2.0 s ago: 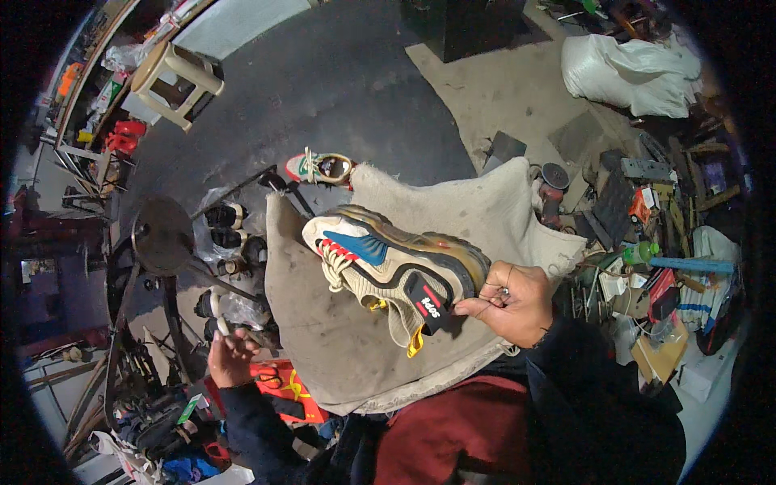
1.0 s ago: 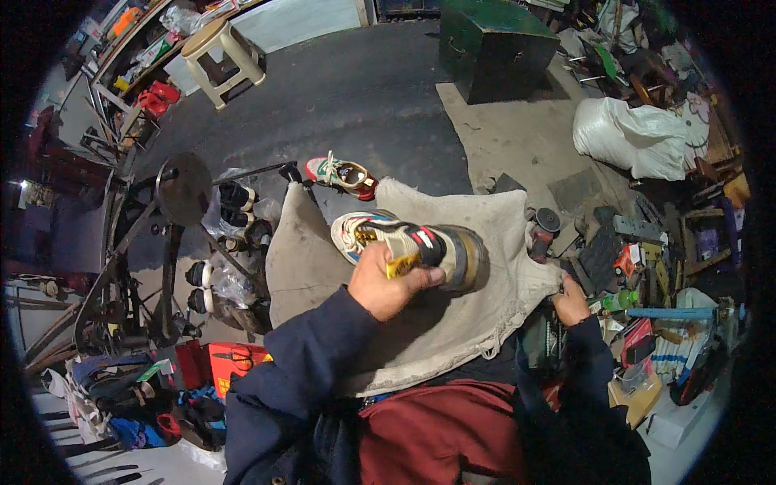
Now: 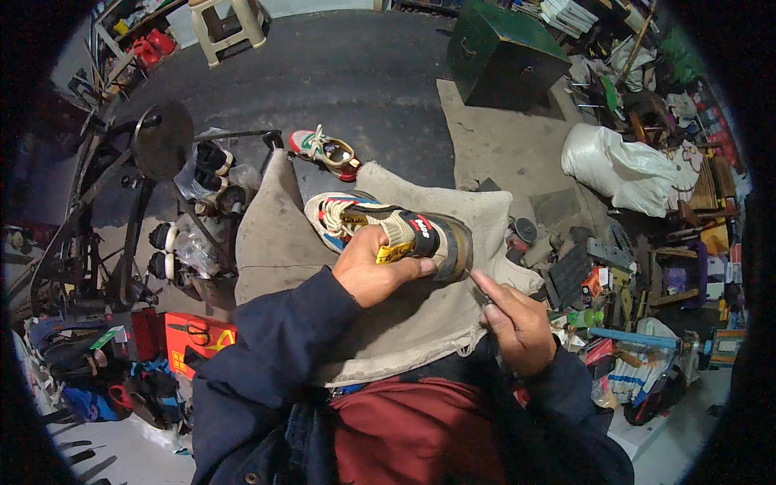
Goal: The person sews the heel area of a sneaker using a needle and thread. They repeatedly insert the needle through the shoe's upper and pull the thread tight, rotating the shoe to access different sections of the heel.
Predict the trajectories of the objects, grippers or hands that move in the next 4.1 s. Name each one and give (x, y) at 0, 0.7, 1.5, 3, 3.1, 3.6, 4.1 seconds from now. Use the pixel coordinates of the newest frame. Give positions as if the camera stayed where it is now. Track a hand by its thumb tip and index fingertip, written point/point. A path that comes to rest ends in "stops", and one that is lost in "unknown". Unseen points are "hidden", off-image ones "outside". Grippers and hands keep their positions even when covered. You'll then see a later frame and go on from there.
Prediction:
beige sneaker with blue panel and yellow tab: (390, 233) (383, 231) (367, 227) (383, 234) (381, 236) (369, 238) (367, 232)
metal stitching awl needle: (477, 281) (461, 269) hidden (451, 270) (452, 272) (439, 270) (413, 267)
left hand: (430, 264)/(432, 250) (426, 270)/(427, 260) (411, 274)/(420, 249) (410, 280)/(418, 268) (407, 281)/(415, 270) (386, 274)/(371, 249) (390, 269)/(385, 242)
right hand: (497, 310)/(481, 268) (488, 303)/(467, 268) (485, 284)/(448, 267) (472, 287)/(452, 268) (465, 291)/(449, 271) (428, 278)/(419, 272) (419, 275)/(423, 260)

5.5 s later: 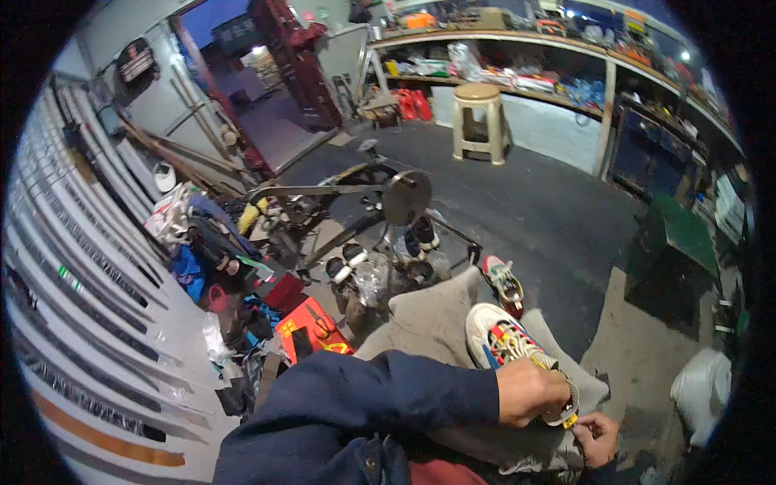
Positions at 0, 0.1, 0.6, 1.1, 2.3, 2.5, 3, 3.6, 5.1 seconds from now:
beige sneaker with blue panel and yellow tab: (519, 358) (520, 354) (524, 364) (511, 364) (508, 367) (508, 370) (516, 370) (512, 368) (538, 373)
metal stitching awl needle: (573, 422) (577, 425) (575, 413) hidden (536, 421) (541, 420) (554, 417) (553, 419) (575, 426)
thin dark sewing thread: hidden hidden hidden hidden hidden (573, 423) (557, 406) stops
left hand: (547, 412)/(553, 401) (533, 404)/(548, 391) (553, 398)/(559, 394) (533, 410)/(540, 402) (511, 376)/(517, 378) (508, 380)/(514, 381) (493, 375)/(500, 379) (439, 242)/(441, 263) (528, 379)/(529, 379)
right hand: (575, 430)/(576, 426) (571, 425)/(573, 418) (571, 414)/(573, 414) (558, 420)/(565, 412) (539, 428)/(530, 409) (567, 463)/(564, 462) (521, 407)/(548, 414) (524, 404)/(551, 411) (565, 423)/(584, 410)

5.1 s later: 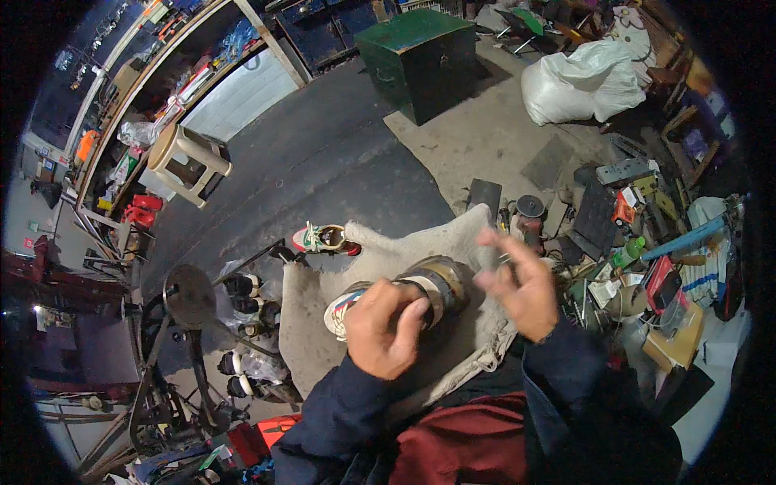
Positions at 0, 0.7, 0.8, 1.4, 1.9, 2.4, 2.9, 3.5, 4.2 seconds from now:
beige sneaker with blue panel and yellow tab: (412, 291) (390, 309) (393, 309) (397, 312) (396, 307) (397, 306) (409, 296) (405, 285) (398, 297)
metal stitching awl needle: (504, 264) (488, 277) (482, 282) (492, 300) (488, 297) (484, 298) (556, 253) (467, 294) (473, 289)
thin dark sewing thread: (467, 279) (339, 346) (335, 342) (337, 336) (336, 352) (482, 290) (505, 274) (466, 273) (466, 273)
left hand: (412, 305)/(413, 304) (321, 349)/(322, 352) (302, 346)/(319, 359) (250, 341)/(269, 363) (251, 372)/(274, 393) (277, 386)/(252, 369) (440, 320)/(429, 296) (425, 296)/(414, 274) (448, 306)/(441, 291)
right hand: (494, 276)/(494, 245) (461, 291)/(476, 278) (448, 318)/(478, 290) (449, 317)/(487, 315) (446, 312)/(481, 308) (443, 310)/(470, 305) (550, 255)/(551, 250) (491, 318)/(465, 285) (507, 300)/(480, 282)

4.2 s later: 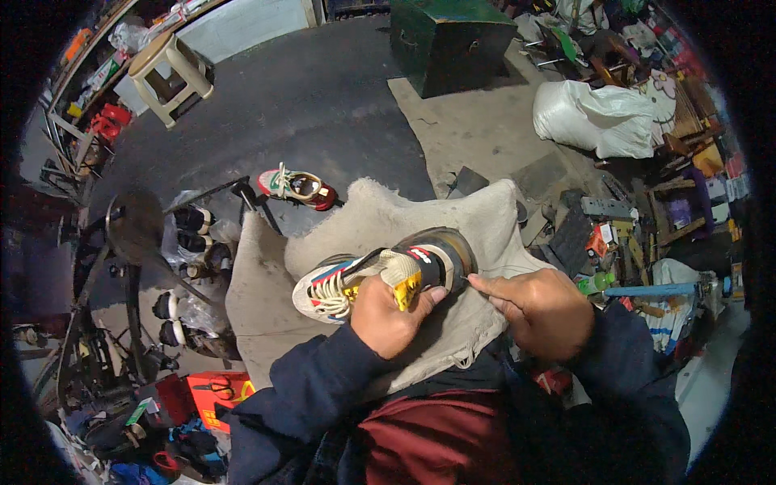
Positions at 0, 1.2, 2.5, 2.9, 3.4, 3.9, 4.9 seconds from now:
beige sneaker with blue panel and yellow tab: (388, 272) (387, 269) (373, 280) (389, 268) (388, 269) (379, 269) (384, 258)
metal stitching awl needle: (472, 281) (472, 273) (458, 273) (479, 273) (477, 273) (485, 274) (473, 255)
thin dark sewing thread: (497, 269) hidden hidden hidden hidden hidden (470, 257)
left hand: (444, 294)/(436, 275) (442, 279)/(432, 256) (419, 291)/(412, 269) (403, 305)/(405, 293) (380, 307)/(379, 304) (398, 295)/(400, 287) (398, 288)/(412, 261)
right hand: (504, 301)/(481, 276) (498, 281)/(473, 270) (449, 281)/(451, 269) (474, 280)/(468, 273) (472, 280)/(468, 273) (472, 283)/(470, 271) (450, 280)/(486, 252)

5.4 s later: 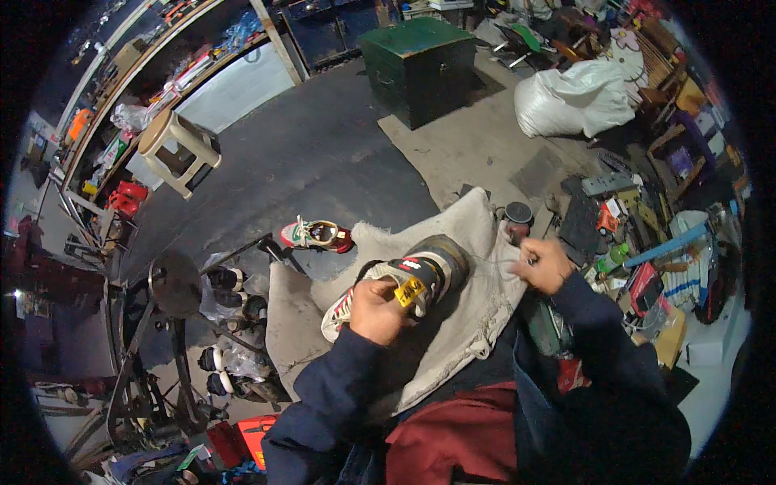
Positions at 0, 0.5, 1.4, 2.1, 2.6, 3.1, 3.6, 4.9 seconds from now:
beige sneaker with blue panel and yellow tab: (400, 281) (400, 284) (400, 290) (426, 268) (424, 271) (406, 288) (405, 288) (402, 294)
metal stitching awl needle: (530, 258) (514, 260) (481, 263) (472, 293) (609, 222) (497, 281) (489, 263) (481, 283)
thin dark sewing thread: (490, 261) (510, 256) (475, 254) (495, 264) (508, 259) (346, 314) (488, 246) (461, 244)
left hand: (408, 297)/(417, 287) (420, 304)/(427, 284) (221, 295)/(247, 308) (445, 285)/(455, 273) (430, 268)/(428, 261) (329, 324)/(333, 320) (322, 314)/(330, 334) (207, 338)/(222, 339)
right hand: (501, 272)/(525, 264) (577, 247)/(564, 265) (443, 285)/(470, 264) (472, 302)/(468, 290) (611, 218)/(596, 209) (479, 288)/(478, 279) (456, 282)/(478, 266) (443, 294)/(470, 289)

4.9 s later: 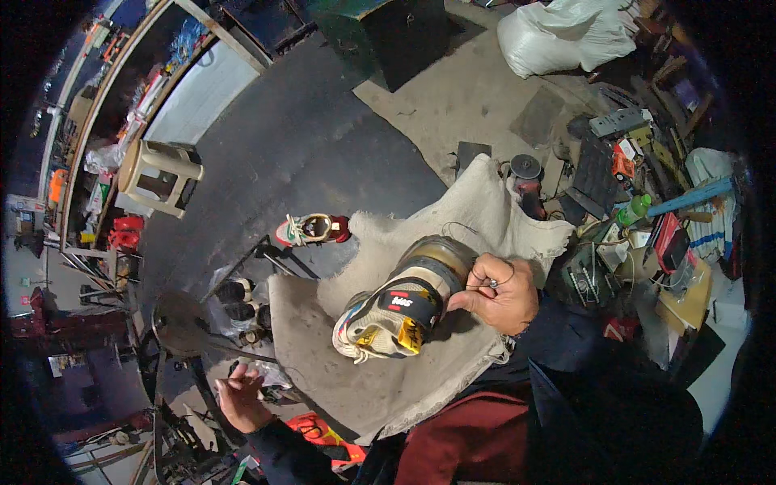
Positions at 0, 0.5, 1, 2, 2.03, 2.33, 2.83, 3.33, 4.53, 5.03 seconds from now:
beige sneaker with blue panel and yellow tab: (403, 301) (400, 295) (411, 263) (405, 286) (404, 285) (400, 289) (400, 276) (405, 292) (393, 289) (406, 291)
metal stitching awl needle: (490, 284) (557, 223) (516, 273) (467, 278) (464, 276) (459, 272) (470, 270) (472, 279) (472, 260) (482, 262)
thin dark sewing thread: (463, 230) (502, 250) (489, 255) hidden hidden hidden hidden hidden hidden hidden
left hand: (219, 377)/(233, 374) (436, 344)/(412, 314) (434, 279)/(419, 261) (451, 301)/(437, 279) (451, 300)/(436, 279) (439, 296)/(435, 277) (436, 285)/(424, 269) (451, 303)/(442, 287) (404, 333)/(399, 318) (388, 340)/(395, 336)
right hand: (447, 303)/(478, 291) (531, 214)/(528, 218) (536, 281)/(512, 246) (513, 282)/(460, 269) (512, 281)/(459, 270) (502, 280)/(456, 268) (495, 273)/(462, 265) (508, 283)/(473, 277) (468, 274)/(466, 266) (479, 270)/(474, 264)

